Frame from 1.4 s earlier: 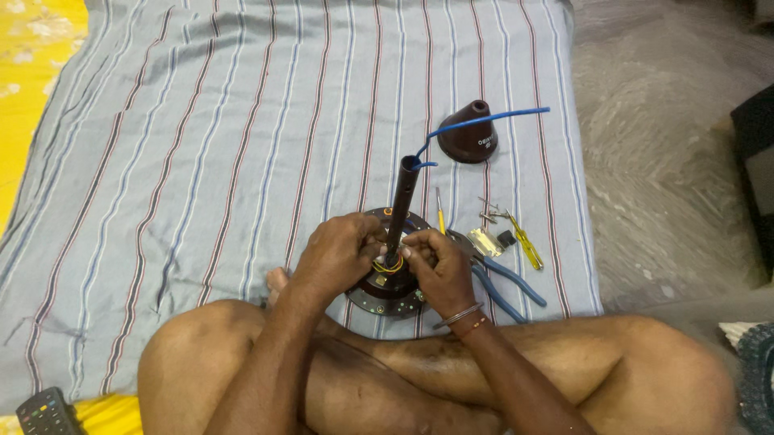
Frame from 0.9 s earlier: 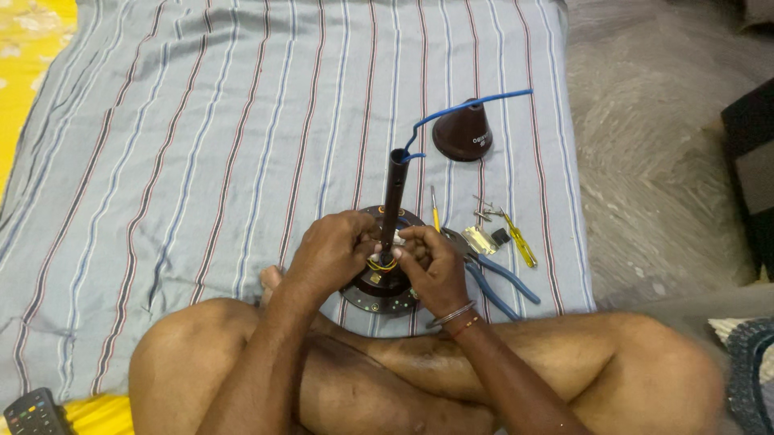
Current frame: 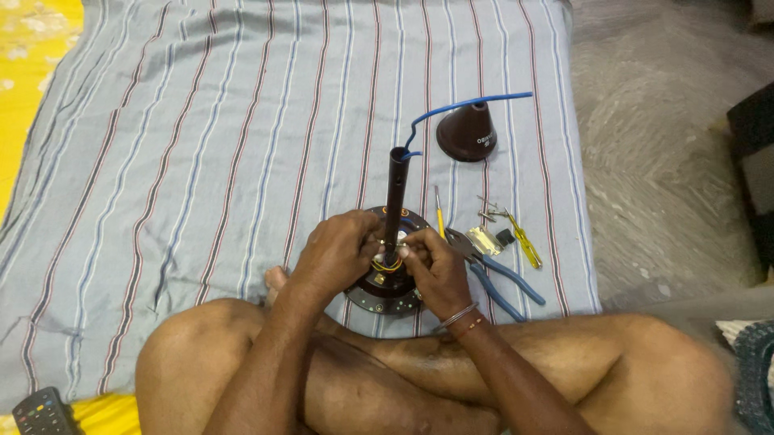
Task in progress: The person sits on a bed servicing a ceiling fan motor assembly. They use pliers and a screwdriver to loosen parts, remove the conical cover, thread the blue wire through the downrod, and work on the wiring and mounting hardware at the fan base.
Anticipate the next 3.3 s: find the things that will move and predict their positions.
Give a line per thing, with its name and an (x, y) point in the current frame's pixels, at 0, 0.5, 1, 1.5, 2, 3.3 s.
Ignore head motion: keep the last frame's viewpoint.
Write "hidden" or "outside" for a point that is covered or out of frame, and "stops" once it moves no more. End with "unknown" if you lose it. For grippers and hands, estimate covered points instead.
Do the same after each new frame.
black downrod with blue wire: (395, 199) (392, 205) (395, 201) (387, 204) (375, 216) (370, 215)

